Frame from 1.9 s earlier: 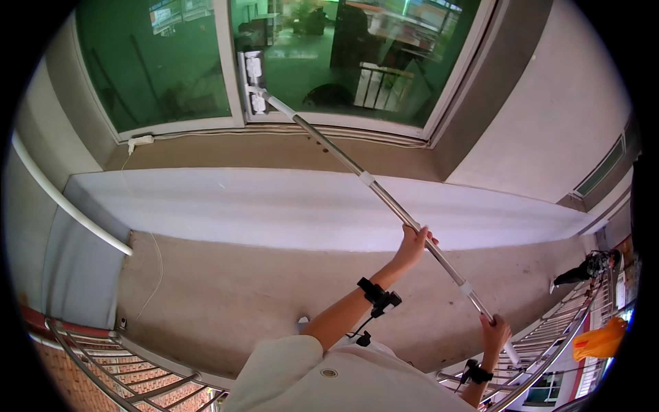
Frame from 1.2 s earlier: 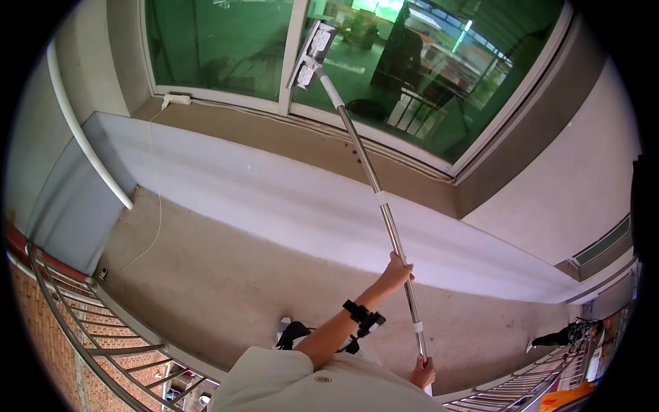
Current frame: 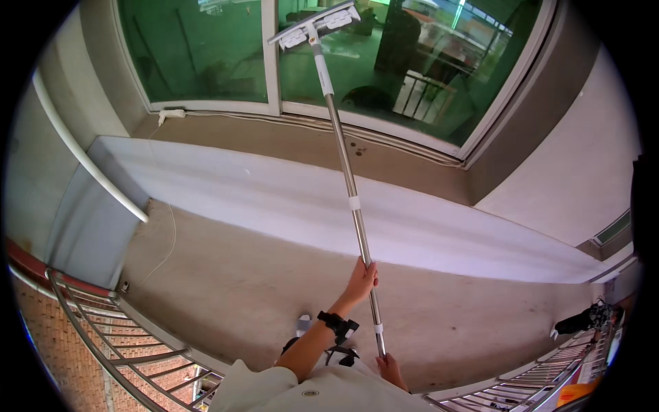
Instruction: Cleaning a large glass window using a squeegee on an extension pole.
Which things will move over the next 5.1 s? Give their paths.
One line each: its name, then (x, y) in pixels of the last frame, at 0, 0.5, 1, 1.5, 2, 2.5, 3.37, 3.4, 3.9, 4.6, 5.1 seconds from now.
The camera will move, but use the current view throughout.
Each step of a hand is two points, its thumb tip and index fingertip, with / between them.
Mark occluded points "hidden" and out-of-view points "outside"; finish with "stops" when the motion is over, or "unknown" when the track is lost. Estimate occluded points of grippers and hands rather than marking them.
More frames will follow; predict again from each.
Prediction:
squeegee on a metal extension pole: (354, 203) (366, 235) (454, 254) (422, 203) (447, 210) (496, 239) (505, 256) (504, 256) (492, 241) (454, 208) (431, 200)
left hand: (376, 260)/(372, 263) (394, 282)/(391, 284) (472, 310)/(468, 310) (455, 242)/(452, 250) (486, 243)/(484, 248) (531, 269)/(529, 272) (532, 301)/(530, 300) (531, 302)/(529, 301) (519, 286)/(515, 287) (484, 248)/(480, 250) (461, 244)/(454, 241)
right hand: (378, 356)/(381, 359) (402, 373)/(406, 376) (460, 390)/(463, 394) (476, 327)/(482, 327) (497, 320)/(502, 324) (531, 328)/(534, 332) (515, 374)/(517, 379) (513, 376)/(515, 381) (513, 359)/(515, 365) (504, 330)/(507, 335) (487, 331)/(492, 336)

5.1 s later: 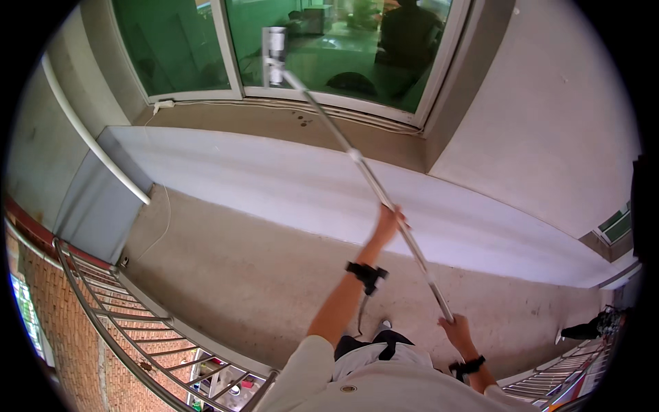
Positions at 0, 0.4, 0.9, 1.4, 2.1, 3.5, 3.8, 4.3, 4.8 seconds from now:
squeegee on a metal extension pole: (356, 157) (395, 191) (345, 122) (322, 32) (292, 195) outside outside outside (220, 38)
left hand: (396, 205)/(389, 203) (429, 242)/(423, 240) (389, 170)/(381, 169) (324, 80)/(319, 82) (261, 252)/(262, 248) (187, 16)/(188, 26) (188, 2)/(191, 9) (192, 16)/(190, 4) (200, 81)/(201, 68)
right hand: (438, 318)/(447, 326) (445, 342)/(452, 350) (405, 269)/(409, 276) (330, 211)/(336, 221) (252, 345)/(259, 347) (194, 175)/(193, 190) (180, 140)/(180, 153) (183, 140)/(179, 158) (203, 215)/(200, 236)

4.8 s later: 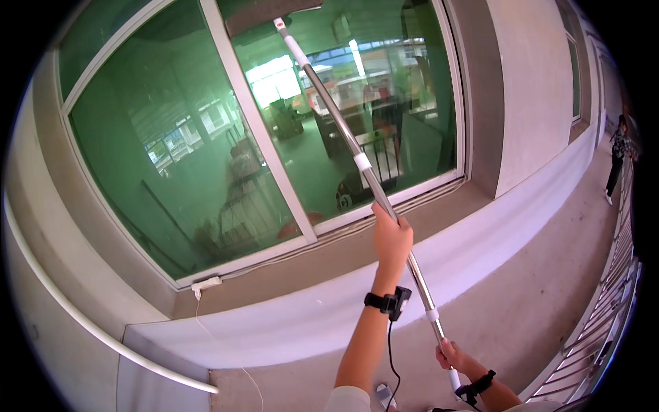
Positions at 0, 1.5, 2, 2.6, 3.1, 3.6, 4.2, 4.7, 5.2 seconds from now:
squeegee on a metal extension pole: (362, 163) (426, 145) (407, 58) (412, 57) (416, 53) (423, 69) (442, 149) (452, 239) (460, 298)
left hand: (393, 214)/(380, 201) (468, 194)/(459, 188) (442, 99)/(433, 93) (446, 95)/(438, 92) (445, 91)/(439, 90) (452, 112)/(447, 111) (477, 189)/(472, 187) (487, 269)/(483, 269) (488, 319)/(483, 320)
right hand: (442, 338)/(442, 359) (488, 322)/(482, 344) (474, 236)/(473, 262) (475, 228)/(474, 253) (482, 225)/(483, 251) (491, 236)/(493, 264) (500, 306)/(499, 328) (501, 364)/(500, 382) (515, 394)/outside

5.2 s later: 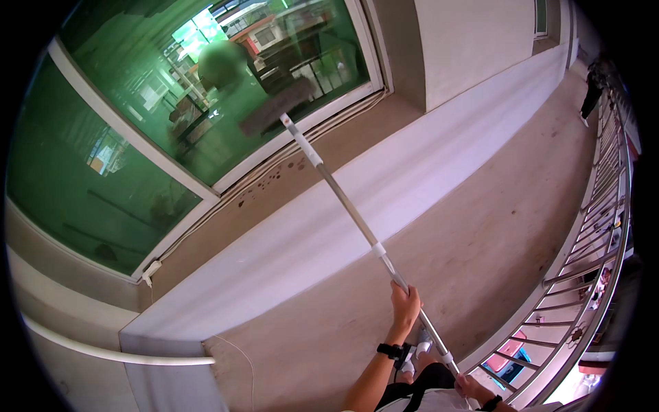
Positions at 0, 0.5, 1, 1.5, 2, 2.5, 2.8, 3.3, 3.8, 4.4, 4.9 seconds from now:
squeegee on a metal extension pole: (378, 249) (378, 185) outside outside outside outside outside (369, 17) (398, 102) (413, 162) (422, 202)
left hand: (413, 281)/(407, 282) (434, 224)/(427, 227) outside outside outside outside outside (414, 61)/(409, 56) (442, 148)/(438, 145) (448, 204)/(444, 203) (451, 237)/(446, 237)
right hand: (462, 371)/(461, 389) (475, 331)/(475, 349) (458, 166)/(459, 195) (444, 108)/(446, 138) (446, 102)/(454, 131) (446, 115)/(453, 146) (459, 136)/(465, 167) (484, 206)/(485, 235) (486, 272)/(484, 296) (487, 307)/(484, 329) (485, 329)/(485, 350)

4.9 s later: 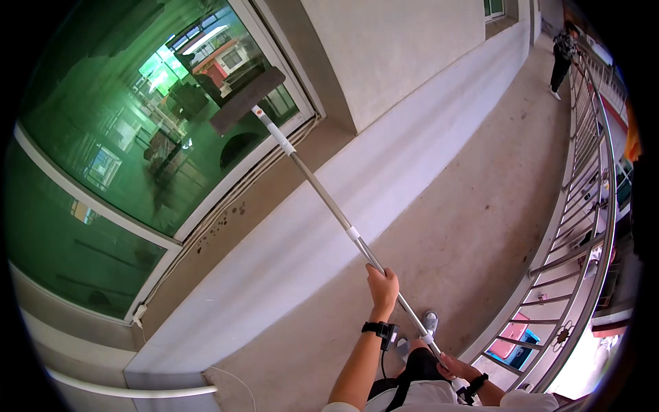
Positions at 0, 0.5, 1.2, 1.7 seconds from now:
squeegee on a metal extension pole: (353, 234) (353, 243) (258, 81) (229, 90)
left hand: (385, 267)/(381, 268) (393, 273)/(387, 275) (308, 124)/(299, 123) (285, 130)/(266, 125)
right hand: (443, 350)/(446, 369) (450, 356)/(453, 372) (414, 264)/(419, 291) (399, 279)/(409, 306)

